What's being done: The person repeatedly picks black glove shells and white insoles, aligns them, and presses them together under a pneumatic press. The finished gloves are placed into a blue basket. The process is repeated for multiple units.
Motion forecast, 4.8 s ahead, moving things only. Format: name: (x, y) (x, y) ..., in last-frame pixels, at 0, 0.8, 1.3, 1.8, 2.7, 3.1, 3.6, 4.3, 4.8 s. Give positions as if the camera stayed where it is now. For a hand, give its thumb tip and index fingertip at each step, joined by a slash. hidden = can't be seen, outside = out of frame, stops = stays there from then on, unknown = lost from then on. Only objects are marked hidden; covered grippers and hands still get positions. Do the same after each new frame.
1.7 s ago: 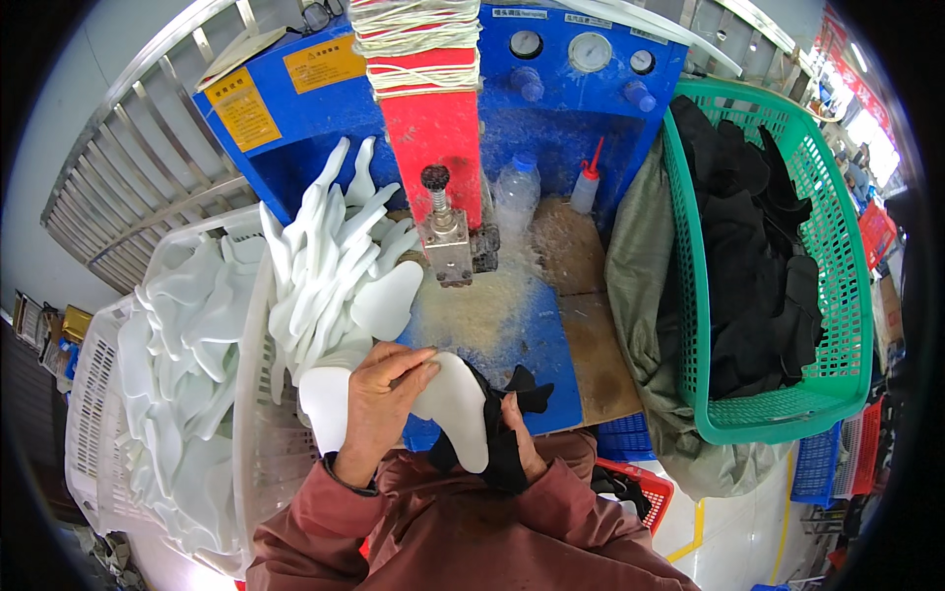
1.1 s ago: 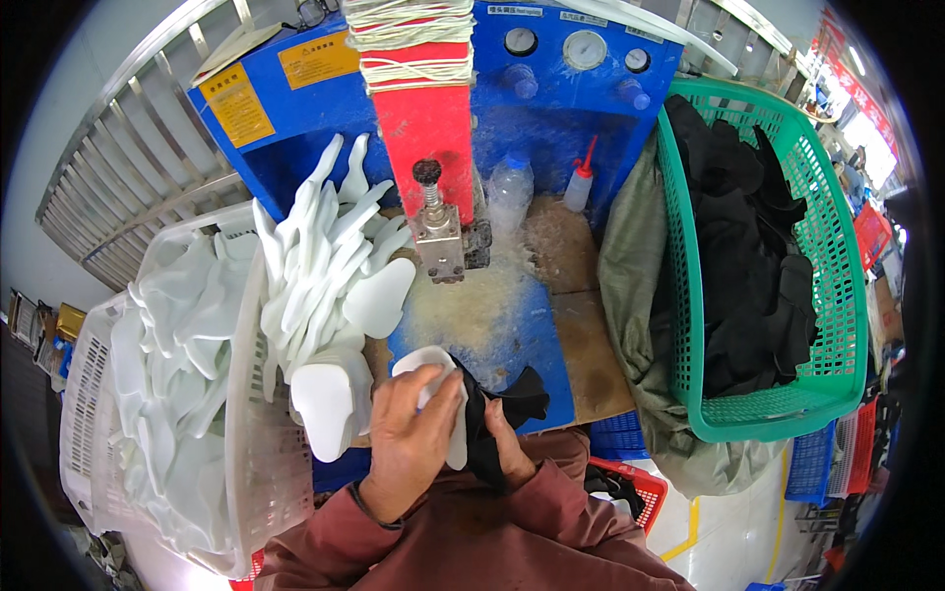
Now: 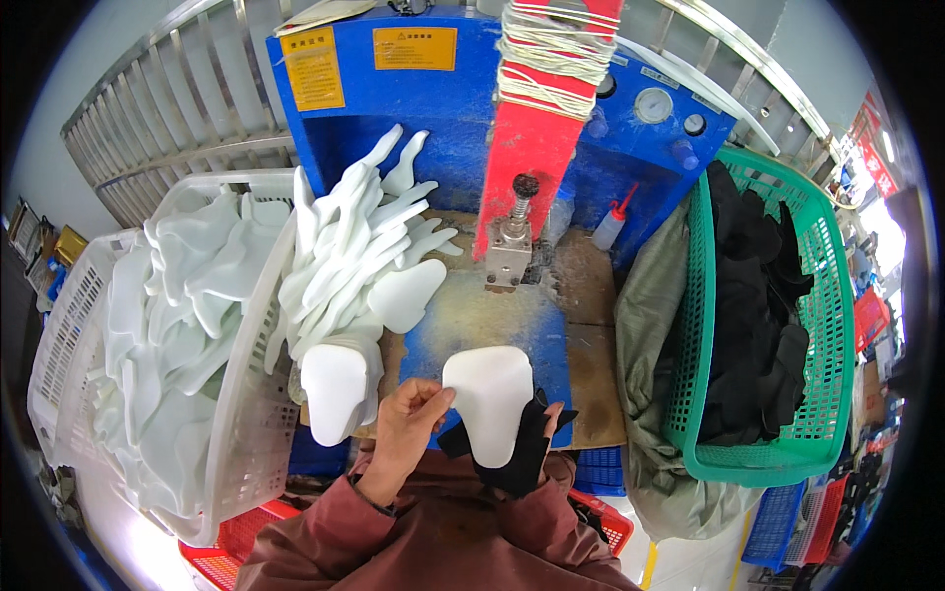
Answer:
black fabric piece: (524, 443) (507, 444) (559, 435) (582, 550) hidden hidden hidden hidden hidden
white foam pad: (489, 399) (476, 397) (525, 384) (572, 538) hidden hidden hidden hidden hidden
black fabric piece: hidden hidden hidden hidden (770, 330) (659, 392) (553, 424) (521, 393) (510, 399)
left hand: (450, 393)/(445, 396) (436, 386)/(432, 372) (559, 476)/(550, 418) (422, 444)/(440, 418) (496, 465)/(509, 440) (539, 385)/(545, 328) (472, 431)/(514, 425) (484, 382)/(486, 373) (498, 418)/(499, 411)
right hand: (560, 398)/(492, 378) (542, 402)/(480, 387) (545, 442)/(553, 406) (579, 527)/(577, 529) (796, 355)/(798, 338) (748, 399)/(743, 388) (590, 382)/(573, 373) (540, 443)/(514, 420) (516, 416)/(508, 396)

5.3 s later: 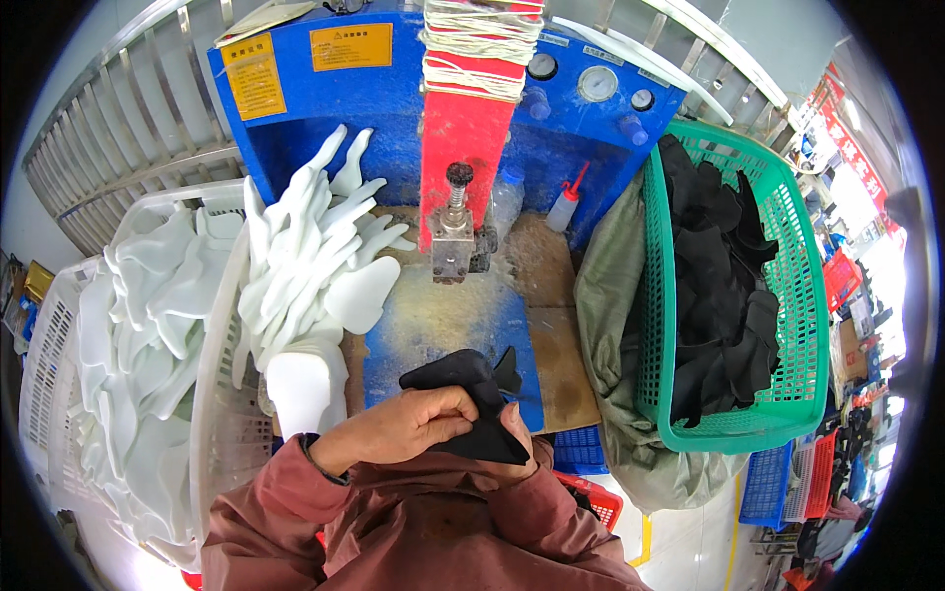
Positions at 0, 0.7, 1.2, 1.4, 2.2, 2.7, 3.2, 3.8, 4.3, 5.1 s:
black fabric piece: (475, 396) (471, 385) (466, 346) (464, 349) (474, 313) (432, 329) (458, 356) (477, 335) (486, 339) (501, 340)
left hand: (465, 428)/(466, 423) (474, 443)/(479, 428) (496, 404)/(489, 385) (487, 431)/(496, 418) (469, 389)/(482, 371) (435, 410)/(451, 397) (461, 451)/(473, 436) (474, 423)/(480, 413) (485, 434)/(490, 424) (352, 308)/(362, 288)

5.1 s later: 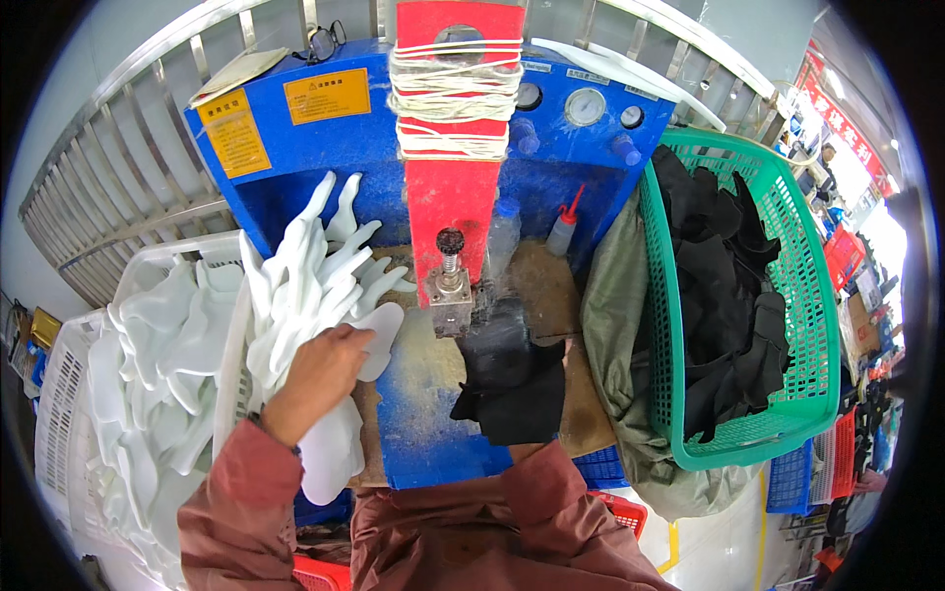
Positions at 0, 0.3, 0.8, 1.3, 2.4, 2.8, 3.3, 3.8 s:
black fabric piece: (509, 378) (470, 363) (506, 389) (499, 385) (496, 396) (487, 421) (497, 446) (490, 447)
white foam pad: (376, 338) (380, 340) (375, 343) (344, 330) (427, 547) (428, 509) (458, 424) (454, 429)
left hand: (359, 359)/(368, 337) (362, 343)/(367, 318) (362, 335)/(368, 310) (325, 321)/(321, 312) (389, 552)/(387, 539) (373, 492)/(373, 471) (421, 402)/(421, 393) (428, 402)/(425, 391)
right hand: (573, 338)/(513, 308) (517, 307)/(462, 285) (559, 344)/(502, 317) (551, 343)/(492, 317) (547, 359)/(492, 334) (530, 383)/(467, 367) (519, 406)/(455, 402) (501, 411)/(450, 409)

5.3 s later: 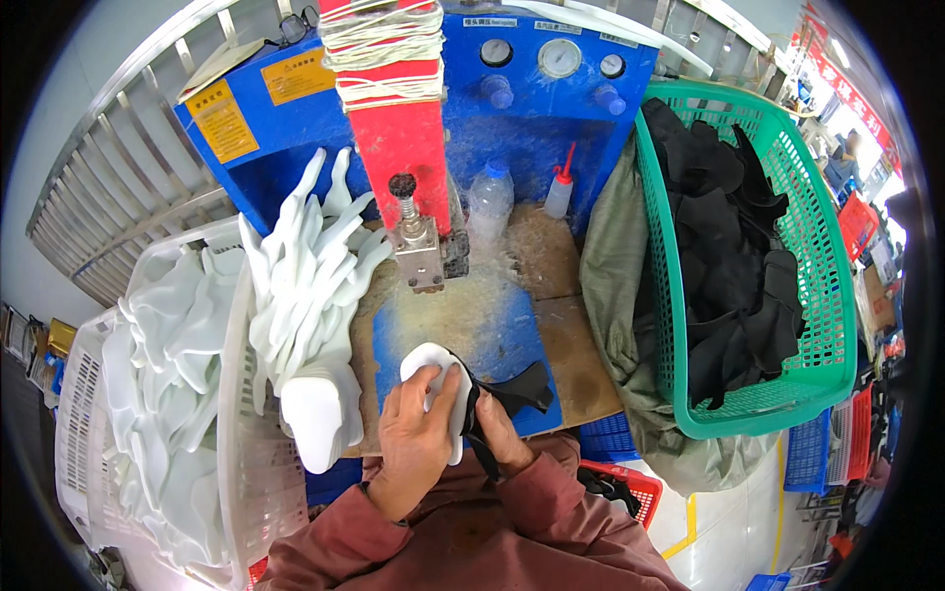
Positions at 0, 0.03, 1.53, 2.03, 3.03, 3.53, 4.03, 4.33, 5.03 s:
black fabric piece: (487, 406) (484, 408) (517, 421) (503, 419) (604, 470) hidden hidden hidden hidden
white foam pad: (439, 387) (438, 386) (477, 387) (462, 378) (579, 439) hidden hidden hidden hidden
black fabric piece: hidden hidden hidden hidden hidden (693, 361) (693, 359) (727, 310) (566, 346)
left hand: (440, 409)/(455, 371) (442, 410)/(456, 371) (440, 388)/(437, 391) (425, 367)/(428, 374) (552, 518)/(572, 485) (377, 428)/(386, 404) (484, 488)/(496, 471) (588, 480)/(602, 451) (501, 391)/(509, 378)
right hand: (480, 393)/(443, 375) (478, 395)/(442, 374) (535, 377)/(476, 369) (506, 375)/(461, 375) (620, 431)/(587, 427) (682, 515)/(675, 514) (738, 346)/(740, 329) (794, 359)/(800, 365) (648, 417)/(632, 417)

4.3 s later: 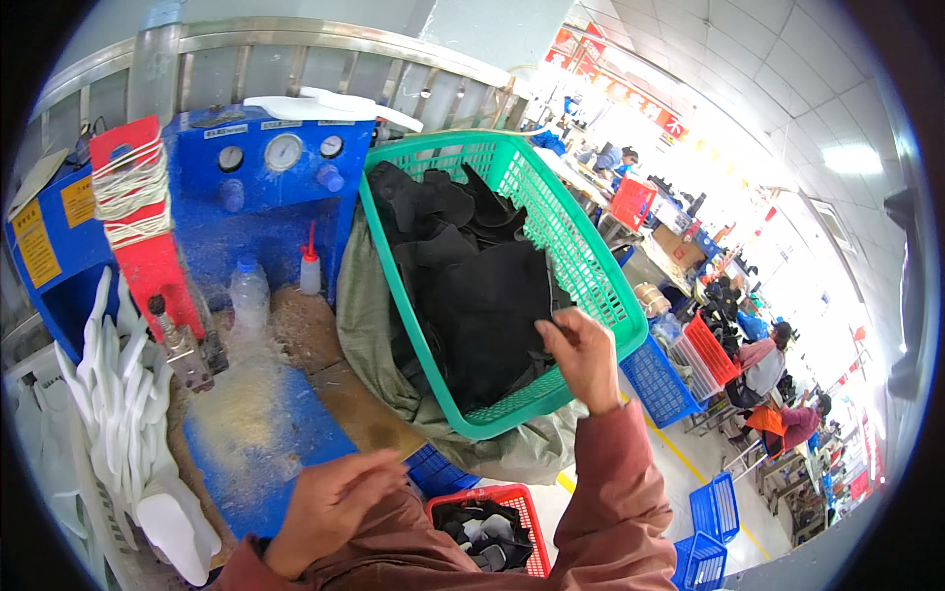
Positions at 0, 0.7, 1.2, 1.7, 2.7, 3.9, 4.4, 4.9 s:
black fabric piece: (484, 318) (349, 396) (247, 449) (292, 467) (274, 431) (248, 435) (283, 436) (292, 406)
left hand: (387, 483)/(388, 459) (290, 438)/(295, 428) (253, 463)/(248, 461) (272, 481)/(269, 467) (298, 486)/(295, 461) (271, 485)/(272, 461) (306, 499)/(305, 472) (296, 466)/(301, 443)
right hand: (539, 328)/(550, 331) (419, 421)/(403, 426) (356, 475)/(338, 478) (324, 453)/(284, 447) (290, 388)/(238, 379) (256, 381)/(209, 393) (297, 389)/(242, 402) (303, 358)/(248, 356)

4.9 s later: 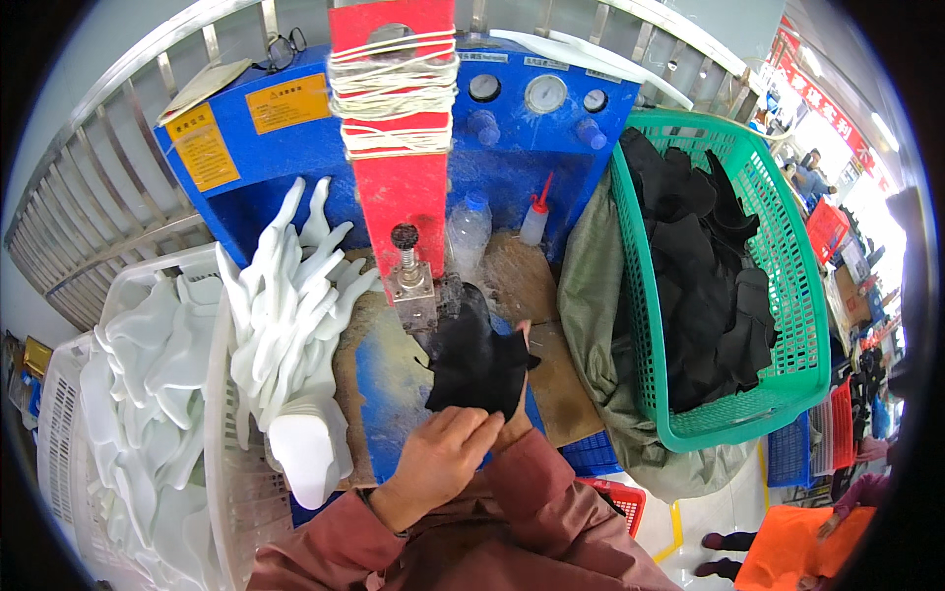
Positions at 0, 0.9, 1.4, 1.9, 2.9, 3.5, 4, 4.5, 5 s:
black fabric piece: (477, 359) (444, 403) (480, 380) (479, 375) (462, 410) (474, 446) (461, 453) (468, 450) (472, 447)
white foam pad: (301, 455) (301, 455) (311, 455) (313, 453) (309, 456) (443, 450) (429, 445) (433, 429) (442, 428)
left hand: (480, 438)/(497, 418) (366, 460)/(361, 440) (301, 426)/(301, 406) (303, 428)/(300, 418) (298, 427)/(294, 419) (406, 424)/(404, 409) (405, 409)/(402, 397) (433, 454)/(447, 434) (439, 452)/(445, 427)
right hand: (521, 322)/(458, 306) (490, 357)/(417, 356) (526, 331)/(461, 316) (527, 335)/(462, 320) (501, 368)/(437, 362) (488, 412)/(427, 417) (475, 421)/(428, 418) (477, 429)/(435, 424) (482, 425)/(440, 413)

